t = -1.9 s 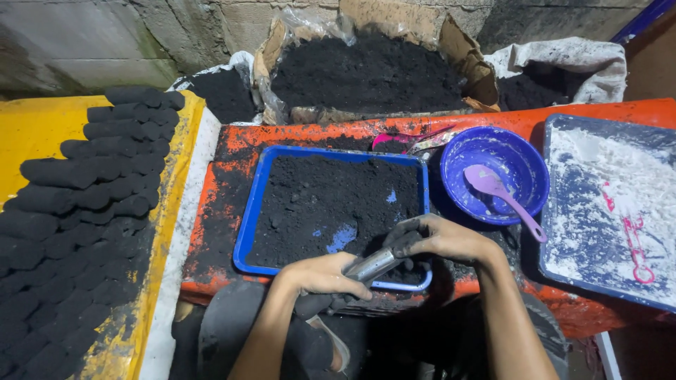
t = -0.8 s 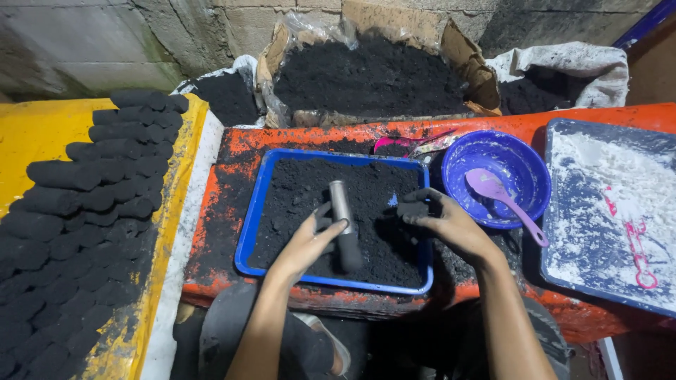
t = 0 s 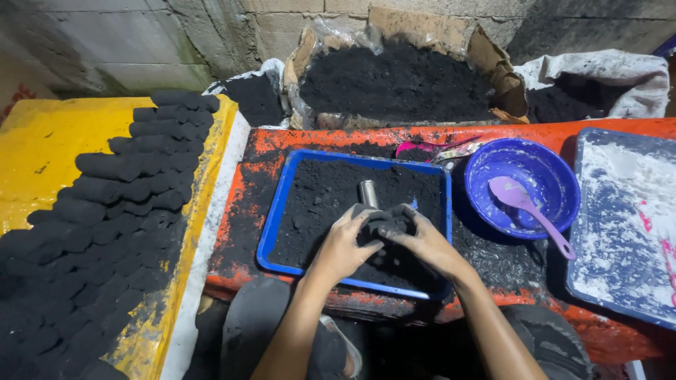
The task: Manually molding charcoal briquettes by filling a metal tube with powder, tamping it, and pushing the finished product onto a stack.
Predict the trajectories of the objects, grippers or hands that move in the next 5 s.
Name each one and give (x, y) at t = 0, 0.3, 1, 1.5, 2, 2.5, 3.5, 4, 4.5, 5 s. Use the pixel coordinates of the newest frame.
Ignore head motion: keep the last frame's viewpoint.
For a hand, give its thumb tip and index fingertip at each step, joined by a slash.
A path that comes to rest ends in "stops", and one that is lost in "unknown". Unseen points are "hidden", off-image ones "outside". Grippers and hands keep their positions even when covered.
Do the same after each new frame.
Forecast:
metal tube mold: (369, 194) (369, 194) (369, 194) (369, 194) (369, 194) (369, 194) (369, 194) (363, 202) (352, 193) (364, 202)
black tamping plunger: (375, 251) (376, 249) (376, 249) (376, 249) (376, 249) (376, 249) (376, 249) (400, 206) (419, 189) (432, 191)
charcoal briquette: (384, 224) (339, 220) (9, 176) (56, 187) (66, 194) (60, 195) (66, 193) stops
left hand: (387, 243)/(383, 213) (353, 227)/(339, 202) (60, 213)/(26, 171) (60, 209)/(63, 163) (90, 215)/(69, 182) (84, 215)/(57, 183) (339, 214)/(328, 194) (341, 185)/(322, 187) (328, 186)/(319, 191) (345, 190)/(350, 197)
right hand: (379, 233)/(383, 211) (389, 219)/(392, 206) (387, 242)/(389, 222) (392, 237)/(396, 217) (388, 240)/(390, 220) (399, 242)/(397, 216) (385, 244)/(392, 214) (403, 206)/(401, 194) (455, 179)/(453, 181) (474, 173)/(467, 177)

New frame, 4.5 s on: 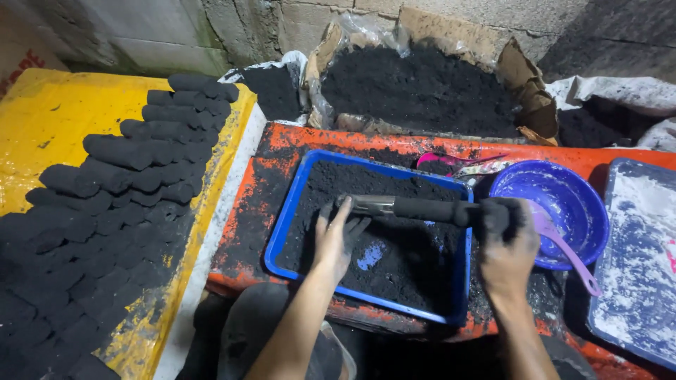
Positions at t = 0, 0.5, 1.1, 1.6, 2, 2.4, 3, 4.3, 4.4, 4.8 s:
metal tube mold: (372, 205) (384, 216) (394, 214) (394, 235) (394, 235) (406, 231) (424, 211) stops
black tamping plunger: (449, 211) (462, 215) (488, 214) (481, 226) (450, 216) (462, 209) (467, 205) (472, 228) stops
left hand: (351, 198)/(337, 200) (367, 203)/(370, 210) (348, 203)/(357, 202) (368, 233)/(361, 242) (372, 254)/(364, 232) (378, 253)/(375, 233) (391, 234)/(378, 213) (400, 228)/(393, 258) (394, 234)/(389, 255) (368, 247)/(367, 250)
right hand: (491, 206)/(487, 207) (512, 201)/(502, 205) (562, 205)/(545, 206) (537, 221)/(534, 208) (422, 227)/(434, 213) (417, 228)/(422, 223) (435, 217)/(449, 211) (409, 239)/(407, 226) (405, 234)/(407, 223) (369, 266)/(361, 244)

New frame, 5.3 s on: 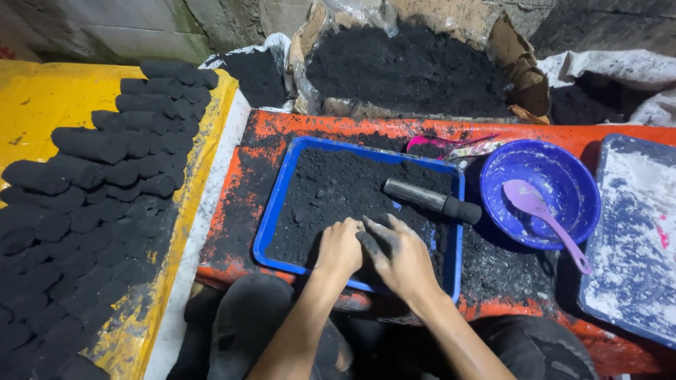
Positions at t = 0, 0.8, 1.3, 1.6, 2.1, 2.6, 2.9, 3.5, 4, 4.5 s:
metal tube mold: (415, 195) (415, 195) (415, 195) (415, 195) (361, 197) (356, 190) (377, 208) (373, 223) (367, 227) (364, 242)
black tamping plunger: (462, 210) (462, 210) (462, 210) (459, 207) (400, 221) (441, 199) (453, 202) (442, 207) (433, 229) (461, 272)
left hand: (356, 236)/(362, 243) (365, 237)/(364, 246) (368, 220)/(356, 209) (375, 216)/(364, 191) (353, 180)/(318, 185) (342, 176)/(338, 179) (380, 199)/(342, 164) (383, 240)/(375, 206) (374, 238)/(374, 211) (366, 253)/(376, 222)
right hand: (364, 242)/(364, 223) (358, 243)/(365, 220) (389, 255)/(384, 232) (449, 242)/(450, 197) (398, 238)/(398, 202) (469, 192)/(479, 191) (492, 181)/(493, 192) (470, 184)/(477, 183) (471, 222)/(465, 213) (493, 274)/(505, 269)

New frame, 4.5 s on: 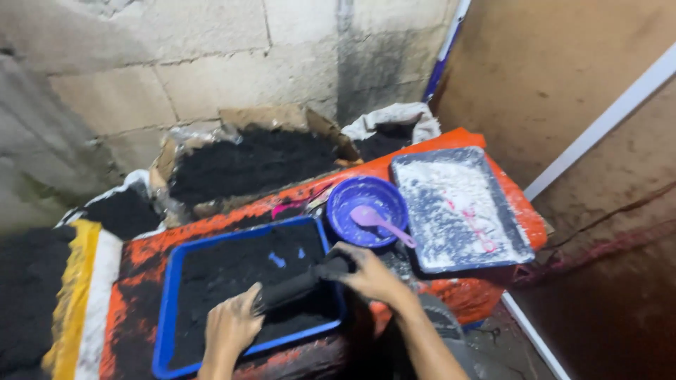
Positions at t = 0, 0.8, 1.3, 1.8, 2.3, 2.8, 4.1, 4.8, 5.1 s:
metal tube mold: (255, 306) (252, 311) (244, 297) (215, 286) (160, 301) (154, 297) (179, 291) (192, 288) (215, 284)
black tamping plunger: (301, 283) (302, 278) (292, 278) (302, 247) (269, 247) stops
left hand: (261, 315)/(259, 285) (258, 318)/(260, 292) (245, 309)/(247, 281) (234, 284)/(221, 280) (179, 288)/(166, 288) (175, 280)/(170, 285) (197, 281)/(187, 281) (212, 275)/(188, 280) (233, 277)/(206, 276)
right hand: (322, 274)/(331, 267) (319, 276)/(318, 265) (319, 256)/(320, 269) (327, 256)/(338, 221) (265, 305)/(250, 281) (254, 291)/(246, 275) (295, 318)/(272, 278) (276, 308)/(262, 296) (271, 268)/(270, 271)

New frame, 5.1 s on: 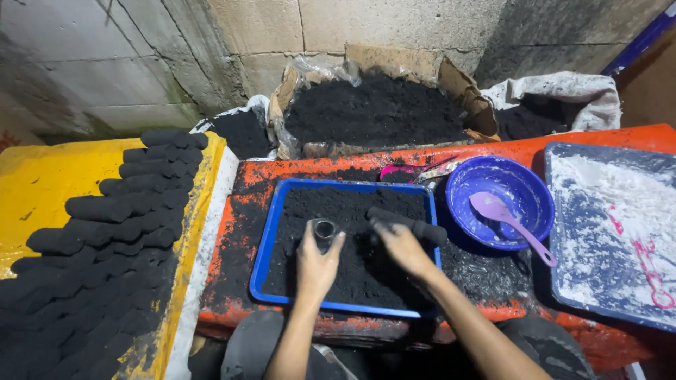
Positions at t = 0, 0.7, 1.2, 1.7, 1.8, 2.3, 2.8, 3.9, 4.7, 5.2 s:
metal tube mold: (323, 234) (361, 234) (355, 229) (315, 221) (314, 221) (318, 223) (358, 232) (315, 220) (330, 246) (332, 268)
left hand: (342, 234)/(314, 222) (372, 241)/(357, 219) (359, 244)/(345, 216) (333, 227)/(317, 215) (333, 226)/(317, 214) (336, 226)/(306, 212) (368, 244)/(349, 219) (330, 224)/(304, 213) (345, 252)/(322, 234) (347, 269)/(325, 256)
right hand: (377, 234)/(372, 235) (375, 184)/(370, 206) (360, 185)/(340, 196) (334, 294)/(331, 267) (343, 294)/(335, 280) (360, 279)/(365, 276) (383, 180)/(381, 183) (328, 270)/(334, 236) (354, 294)/(346, 271) (405, 307)/(400, 286)

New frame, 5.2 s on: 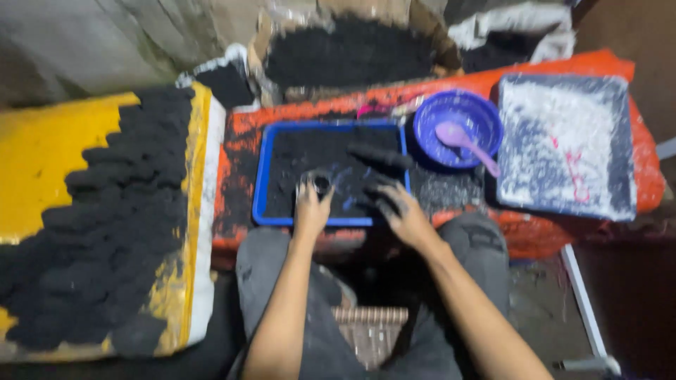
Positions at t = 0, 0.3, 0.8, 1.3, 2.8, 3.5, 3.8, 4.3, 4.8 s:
metal tube mold: (320, 187) (320, 187) (320, 173) (314, 163) (321, 168) (337, 166) (336, 165) (310, 163) (308, 164)
left hand: (333, 186)/(313, 178) (331, 188)/(313, 178) (333, 176)/(316, 166) (327, 169)/(313, 157) (336, 171)/(316, 166) (345, 172)/(326, 164) (341, 175)/(325, 168) (323, 170)/(307, 172) (321, 169)/(305, 172)
right hand: (378, 205)/(374, 189) (371, 211)/(368, 198) (349, 212)/(344, 191) (300, 212)/(294, 204) (340, 200)/(344, 196) (366, 116)/(354, 124) (348, 106)/(331, 116) (330, 183)/(330, 160) (362, 195)/(361, 181)

